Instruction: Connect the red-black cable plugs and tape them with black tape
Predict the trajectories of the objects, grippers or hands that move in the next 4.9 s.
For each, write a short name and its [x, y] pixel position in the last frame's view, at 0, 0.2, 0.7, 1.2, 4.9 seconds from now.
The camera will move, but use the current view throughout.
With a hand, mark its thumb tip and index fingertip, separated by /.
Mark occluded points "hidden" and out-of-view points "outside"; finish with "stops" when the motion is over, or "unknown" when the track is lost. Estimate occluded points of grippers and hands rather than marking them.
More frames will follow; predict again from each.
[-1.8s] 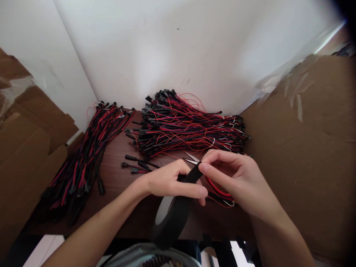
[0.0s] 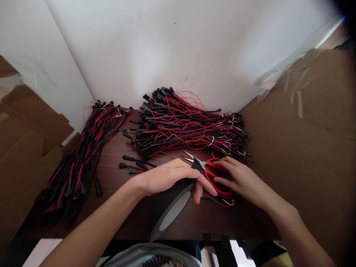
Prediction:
red-handled scissors: [211, 171] [219, 168] [231, 161] [261, 146] [227, 175]
left hand: [202, 173]/[218, 205] [201, 172]/[220, 200] [205, 171]/[220, 196] [203, 163]/[210, 202] [203, 156]/[193, 160]
right hand: [213, 175]/[209, 165] [222, 174]/[220, 164] [209, 160]/[208, 165] [217, 150]/[229, 147] [213, 181]/[223, 179]

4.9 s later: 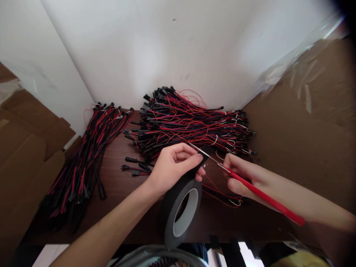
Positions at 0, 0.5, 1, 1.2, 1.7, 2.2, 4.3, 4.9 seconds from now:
black tape roll: [182, 211] [184, 214] [183, 211] [183, 210] [161, 199] [164, 199] [171, 203] [171, 203]
red-handled scissors: [234, 175] [238, 178] [243, 182] [245, 184] [225, 177] [259, 141] [229, 183] [228, 180]
left hand: [208, 156]/[198, 161] [207, 158]/[201, 162] [207, 154]/[198, 157] [206, 152]/[195, 154] [199, 149]/[190, 152] [210, 153]/[204, 157] [207, 160]/[205, 166] [207, 160]/[207, 165]

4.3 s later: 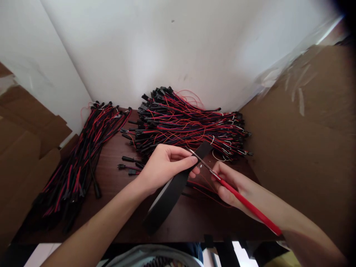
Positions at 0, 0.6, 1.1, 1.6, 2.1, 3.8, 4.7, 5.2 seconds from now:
red-handled scissors: [224, 182] [223, 180] [223, 180] [223, 179] [229, 185] [232, 198] [226, 190] [226, 190]
left hand: [202, 160]/[200, 166] [202, 160]/[202, 165] [204, 162]/[201, 164] [205, 162]/[202, 165] [212, 168]/[204, 168] [187, 158]/[200, 160] [190, 143]/[204, 159] [192, 142]/[204, 162]
right hand: [211, 190]/[217, 185] [211, 185]/[215, 183] [208, 183]/[216, 183] [208, 181]/[220, 183] [215, 198]/[217, 182] [221, 206]/[227, 201] [218, 195]/[224, 195] [216, 198]/[224, 196]

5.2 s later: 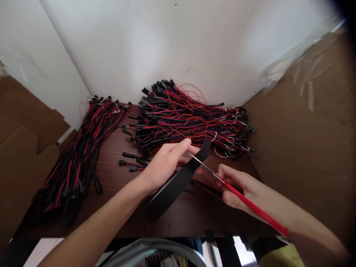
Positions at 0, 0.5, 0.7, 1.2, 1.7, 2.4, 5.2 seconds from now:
left hand: [195, 138]/[206, 158] [196, 137]/[206, 157] [196, 136]/[207, 156] [196, 135]/[207, 157] [197, 135]/[206, 159] [198, 134]/[208, 160] [209, 155]/[202, 166]

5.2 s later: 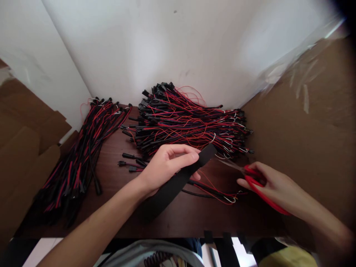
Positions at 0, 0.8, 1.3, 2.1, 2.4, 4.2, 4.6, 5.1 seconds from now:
black tape roll: [164, 194] [164, 197] [163, 206] [160, 207] [162, 205] [160, 205] [163, 197] [163, 201]
small piece of black tape: hidden hidden hidden [222, 135] [248, 157] hidden hidden hidden
left hand: [206, 156]/[200, 166] [212, 158]/[201, 167] [206, 160]/[197, 168] [209, 165]/[191, 174] [203, 159]/[192, 167] [198, 148]/[201, 170] [201, 156]/[203, 167] [204, 163]/[207, 169]

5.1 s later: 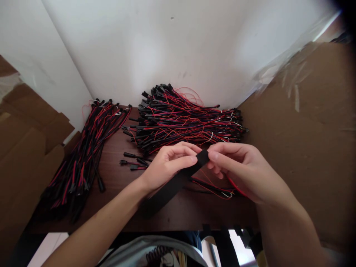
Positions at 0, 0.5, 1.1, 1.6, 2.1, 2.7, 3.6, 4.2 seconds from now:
black tape roll: [164, 194] [165, 196] [167, 196] [164, 198] [170, 195] [169, 195] [170, 196] [172, 197]
small piece of black tape: hidden hidden [206, 161] [228, 153] [238, 224] [219, 231] stops
left hand: [201, 159]/[204, 165] [204, 163]/[207, 170] [207, 164]/[200, 175] [197, 161]/[189, 172] [196, 152]/[194, 162] [198, 152]/[193, 161] [198, 149]/[197, 161] [195, 148]/[199, 161]
right hand: [207, 155]/[208, 165] [203, 161]/[209, 167] [209, 160]/[210, 166] [225, 155]/[225, 156] [235, 221]/[235, 233] [215, 225]/[221, 250] unknown

